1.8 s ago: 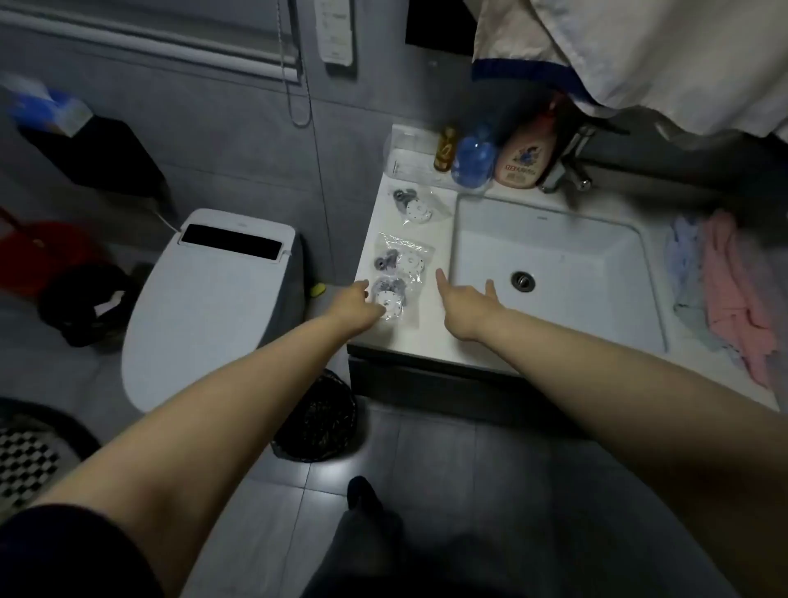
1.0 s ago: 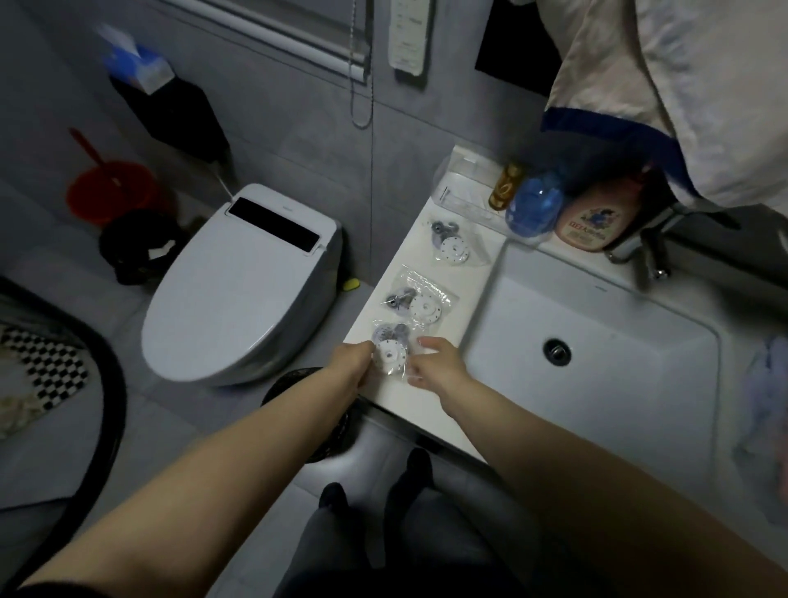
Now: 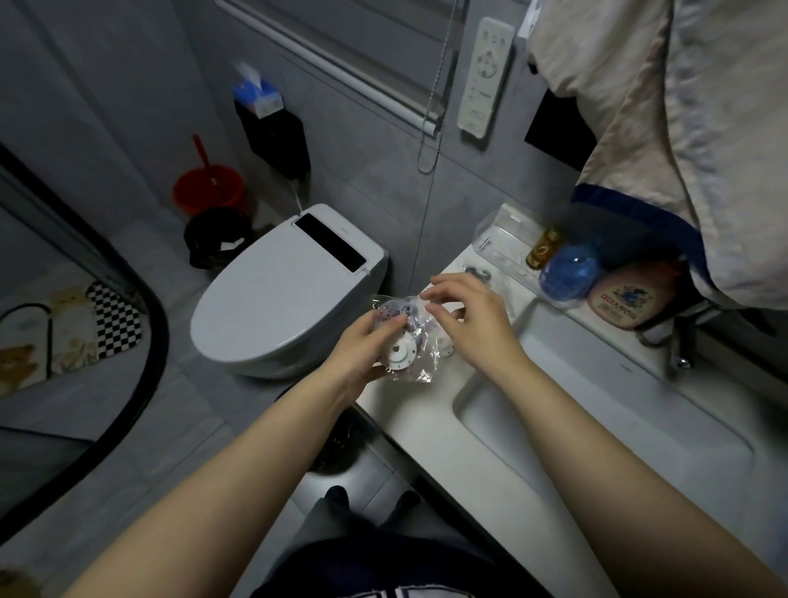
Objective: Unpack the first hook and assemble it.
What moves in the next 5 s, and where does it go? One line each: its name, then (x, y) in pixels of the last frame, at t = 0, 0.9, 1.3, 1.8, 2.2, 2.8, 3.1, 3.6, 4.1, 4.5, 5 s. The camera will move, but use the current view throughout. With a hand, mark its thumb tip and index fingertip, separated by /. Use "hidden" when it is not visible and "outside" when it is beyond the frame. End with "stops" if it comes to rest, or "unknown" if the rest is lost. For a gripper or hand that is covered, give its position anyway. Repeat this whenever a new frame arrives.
clear plastic bag: (409, 339) (388, 313) (391, 309) (389, 308) (388, 305) (389, 300) (387, 298) (381, 300) (377, 304) (363, 325) (395, 382)
round white suction hook base: (400, 353) (385, 327) (389, 326) (388, 326) (395, 320) (398, 315) (401, 315) (400, 317) (416, 322) (450, 332) (457, 366)
silver screw-on hook: (405, 313) (391, 297) (403, 297) (397, 290) (404, 283) (418, 296) (428, 302) (433, 302) (454, 307) (486, 314) (496, 357)
left hand: (406, 316)/(409, 312) (389, 292)/(394, 294) (394, 290)/(398, 290) (395, 289)/(399, 293) (385, 319)/(410, 293) (391, 306)/(394, 289) (395, 308)/(398, 295) (390, 300)/(386, 304) (375, 303)/(385, 301) (351, 321)/(356, 322) (377, 356)/(382, 360)
right hand: (430, 306)/(422, 298) (436, 309)/(464, 267) (446, 289)/(448, 284) (446, 288)/(431, 289) (414, 306)/(422, 289) (424, 318)/(423, 308) (415, 321)/(422, 308) (415, 313)/(420, 308) (430, 310)/(432, 308) (462, 318)/(465, 312) (472, 359)/(472, 362)

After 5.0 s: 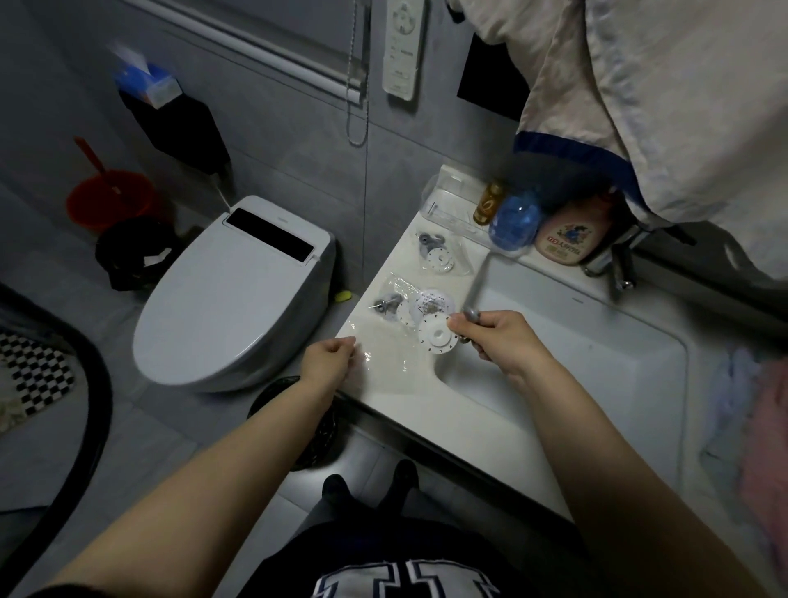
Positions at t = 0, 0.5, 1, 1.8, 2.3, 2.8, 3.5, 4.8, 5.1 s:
round white suction hook base: (437, 332) (422, 319) (408, 293) (411, 262) (396, 259) (392, 237) (400, 244) (400, 264) (409, 275)
silver screw-on hook: (472, 316) (466, 302) (446, 274) (454, 251) (446, 232) (441, 216) (417, 227) (419, 262) (426, 275)
left hand: (353, 340)/(360, 344) (394, 284)/(410, 291) (391, 264)/(409, 259) (399, 253)/(415, 253) (388, 254)/(405, 256) (380, 241)/(407, 236) (388, 235)/(404, 218) (395, 270)/(401, 237) (405, 281)/(412, 248)
right hand: (450, 322)/(450, 325) (435, 308)/(433, 305) (421, 282)/(424, 289) (426, 252)/(426, 259) (441, 252)/(437, 242) (437, 238)/(438, 225) (425, 242)/(425, 211) (412, 263)/(415, 251) (420, 233)/(423, 254)

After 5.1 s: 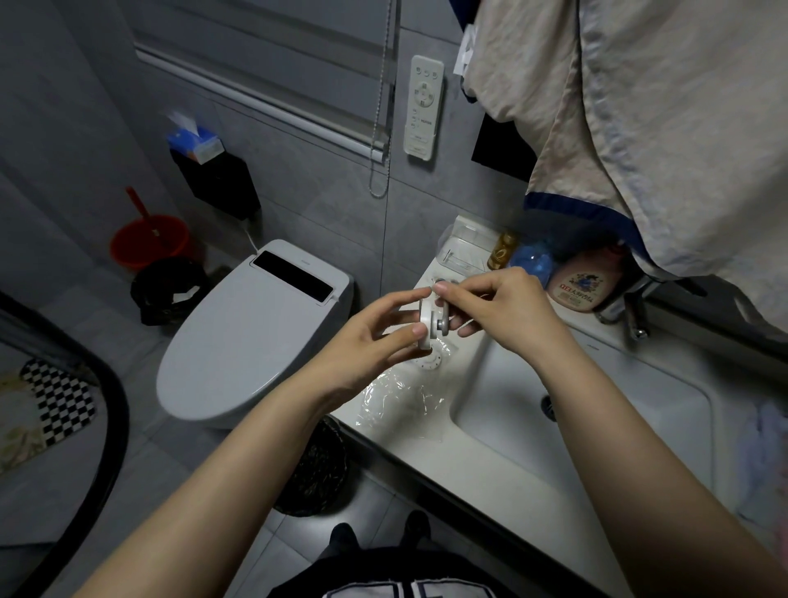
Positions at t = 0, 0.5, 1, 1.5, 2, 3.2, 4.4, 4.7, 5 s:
round white suction hook base: (427, 322) (428, 319) (435, 316) (417, 317) (428, 331) (414, 318) (402, 310) stops
silver screw-on hook: (443, 322) (447, 318) (451, 310) (436, 317) (445, 322) (429, 312) (419, 318) (414, 310) (413, 313)
left hand: (424, 327)/(430, 297) (420, 321)/(431, 289) (429, 321)/(438, 291) (416, 318)/(418, 290) (420, 331)/(432, 309) (413, 320)/(421, 297) (406, 317)/(412, 284) (397, 307)/(404, 282) (395, 310)/(405, 285)
right hand: (438, 284)/(440, 302) (458, 310)/(453, 315) (456, 292)/(462, 293) (453, 337)/(454, 332) (450, 290)/(447, 291) (434, 291)/(431, 289) (430, 337)/(429, 330) (428, 327)/(427, 313) (422, 328)/(420, 320)

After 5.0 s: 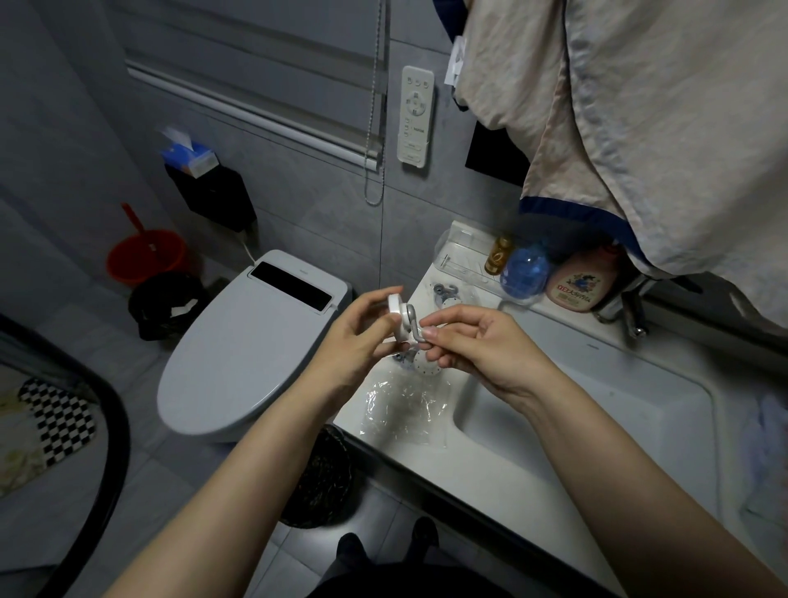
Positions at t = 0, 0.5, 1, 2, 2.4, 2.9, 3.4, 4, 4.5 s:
round white suction hook base: (398, 317) (413, 310) (412, 310) (410, 327) (410, 330) (396, 348) (370, 387) (364, 378) (363, 383)
silver screw-on hook: (414, 322) (416, 322) (403, 329) (399, 339) (380, 324) (370, 342) (346, 392) (342, 385) (339, 391)
left hand: (396, 318)/(405, 294) (400, 303)/(405, 302) (394, 303)/(413, 309) (403, 311)/(419, 326) (406, 314)/(426, 318) (393, 332)/(404, 340) (365, 372)/(364, 386) (360, 367)/(359, 377) (357, 370)/(354, 384)
right hand: (424, 336)/(422, 328) (399, 354)/(407, 345) (420, 319)/(423, 292) (426, 323)/(420, 322) (437, 310)/(434, 311) (464, 322)/(449, 313) (445, 386)/(451, 378) (448, 408)/(445, 397) (420, 398)/(425, 400)

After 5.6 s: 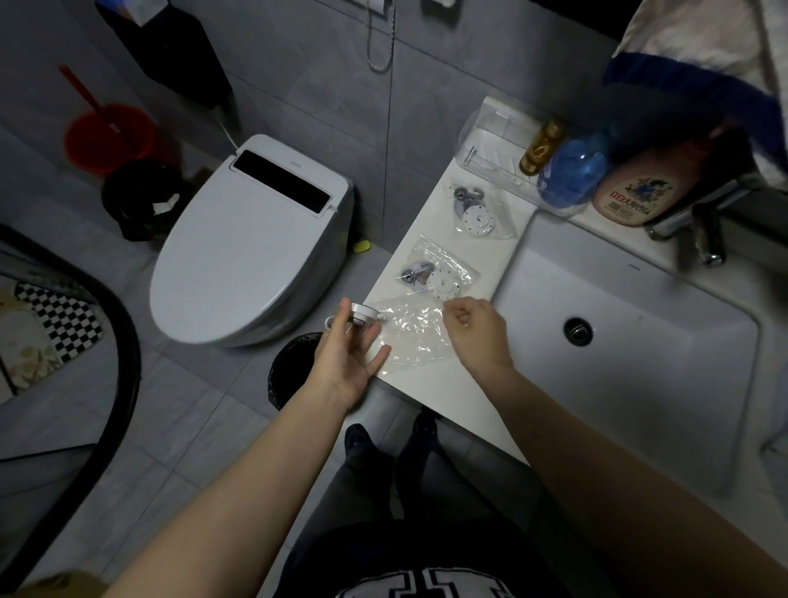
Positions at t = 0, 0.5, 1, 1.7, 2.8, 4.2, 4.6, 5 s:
clear plastic bag: (411, 329) (426, 336) (426, 336) (399, 353) (393, 335) (248, 371) (274, 379) (276, 382)
round white suction hook base: (362, 313) (384, 272) (373, 279) (361, 273) (340, 272) (176, 403) (221, 406) (230, 405)
silver screw-on hook: (336, 322) (375, 283) (363, 289) (354, 286) (331, 284) (156, 424) (203, 420) (211, 418)
left hand: (354, 298)/(365, 310) (378, 259)/(392, 272) (365, 266)/(383, 278) (355, 265)/(376, 272) (329, 258)/(342, 269) (159, 400)/(172, 396) (213, 401)/(214, 404) (220, 400)/(226, 400)
right hand: (449, 315)/(446, 315) (440, 338)/(474, 336) (450, 343)/(448, 325) (410, 365)/(419, 333) (422, 345)/(424, 340) (278, 353)/(273, 351) (296, 365)/(295, 368) (295, 372)/(295, 371)

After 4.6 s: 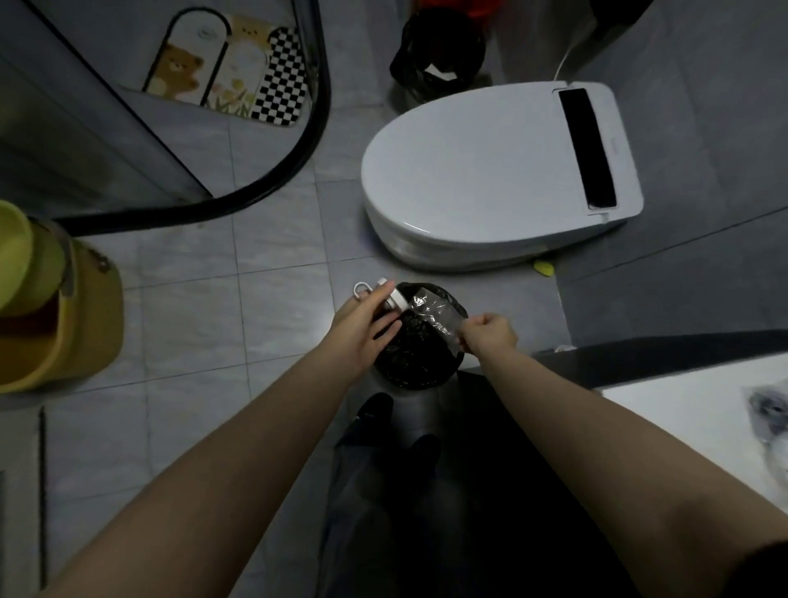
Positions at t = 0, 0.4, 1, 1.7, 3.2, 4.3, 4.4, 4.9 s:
clear plastic bag: (438, 318) (422, 318) (423, 328) (419, 338) hidden hidden hidden hidden
round white suction hook base: (393, 297) (384, 299) (387, 303) (423, 277) hidden hidden hidden hidden
silver screw-on hook: (366, 292) (358, 292) (365, 296) (398, 261) hidden hidden hidden hidden
left hand: (393, 285)/(388, 288) (384, 287)/(383, 290) (388, 293)/(383, 296) (425, 256)/(423, 267) unknown
right hand: (464, 327)/(461, 328) (442, 326)/(445, 326) (426, 349)/(438, 343) (443, 322)/(434, 314) unknown

